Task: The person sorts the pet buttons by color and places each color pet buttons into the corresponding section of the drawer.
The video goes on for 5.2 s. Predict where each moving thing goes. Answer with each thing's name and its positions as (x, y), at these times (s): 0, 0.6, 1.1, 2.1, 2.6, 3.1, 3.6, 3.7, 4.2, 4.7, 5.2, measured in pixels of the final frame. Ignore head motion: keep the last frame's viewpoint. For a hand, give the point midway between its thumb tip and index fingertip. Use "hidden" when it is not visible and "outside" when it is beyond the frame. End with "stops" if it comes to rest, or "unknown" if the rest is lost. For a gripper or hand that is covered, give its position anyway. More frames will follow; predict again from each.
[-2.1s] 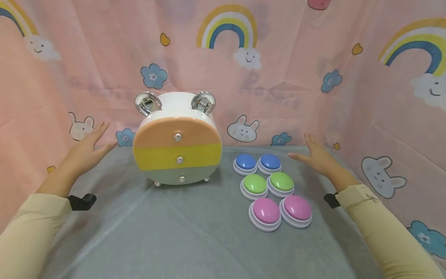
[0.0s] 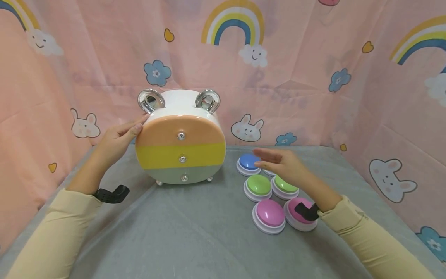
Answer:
orange drawer: (181, 132) (181, 132) (181, 132) (181, 132) (180, 132) (181, 133) (181, 138) (181, 140) (180, 146) (179, 152) (179, 153)
right hand: (260, 158) (241, 157) (219, 156) (190, 139) (186, 136) (185, 135) (185, 142) (186, 145) (184, 157) (182, 166) (183, 168)

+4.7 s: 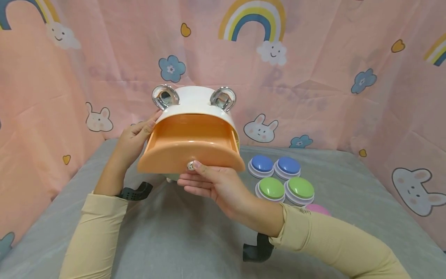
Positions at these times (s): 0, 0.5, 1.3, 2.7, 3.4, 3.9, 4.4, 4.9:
blue pet button: (261, 165) (261, 165) (261, 165) (261, 165) (262, 165) (262, 163) (262, 145) (262, 134)
right hand: (195, 166) (195, 168) (196, 180) (267, 154) (268, 164) (269, 161) (270, 144) (270, 132)

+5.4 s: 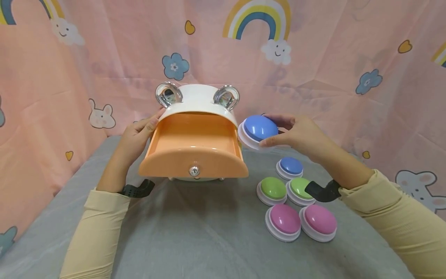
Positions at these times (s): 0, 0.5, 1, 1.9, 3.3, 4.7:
blue pet button: (259, 133) (239, 126) (212, 122) (179, 131) (172, 143) (173, 142)
right hand: (266, 130) (248, 123) (222, 117) (188, 129) (185, 140) (291, 139)

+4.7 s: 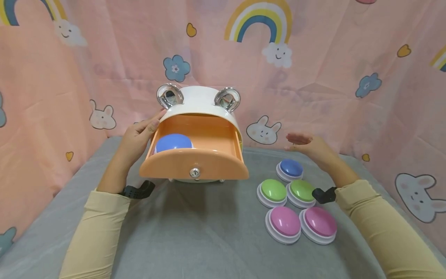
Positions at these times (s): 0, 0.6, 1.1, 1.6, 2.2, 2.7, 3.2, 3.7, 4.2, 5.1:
blue pet button: (291, 170) (291, 170) (290, 170) (290, 165) (277, 140) (256, 132) (235, 133) (220, 137) (215, 140) (215, 142)
right hand: (292, 141) (300, 159) (298, 167) (298, 160) (286, 137) (266, 129) (246, 129) (232, 134) (226, 139) (226, 143)

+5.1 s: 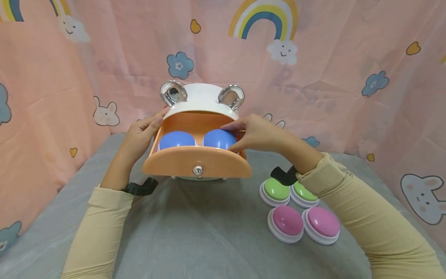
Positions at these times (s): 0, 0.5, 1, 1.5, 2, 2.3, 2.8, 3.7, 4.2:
orange drawer: (198, 153) (198, 153) (198, 153) (197, 153) (197, 148) (197, 144) (199, 137) (200, 129) (201, 128)
right hand: (230, 141) (237, 146) (210, 186) (202, 171) (201, 161) (202, 154) (204, 145) (205, 133) (206, 131)

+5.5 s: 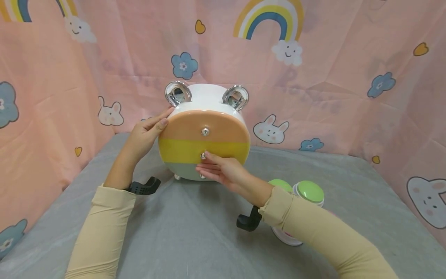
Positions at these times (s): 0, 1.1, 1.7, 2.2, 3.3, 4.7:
yellow drawer: (203, 153) (204, 163) (203, 170) (203, 176) (201, 182) (201, 182)
right hand: (210, 154) (208, 171) (208, 185) (207, 195) (204, 209) (291, 179)

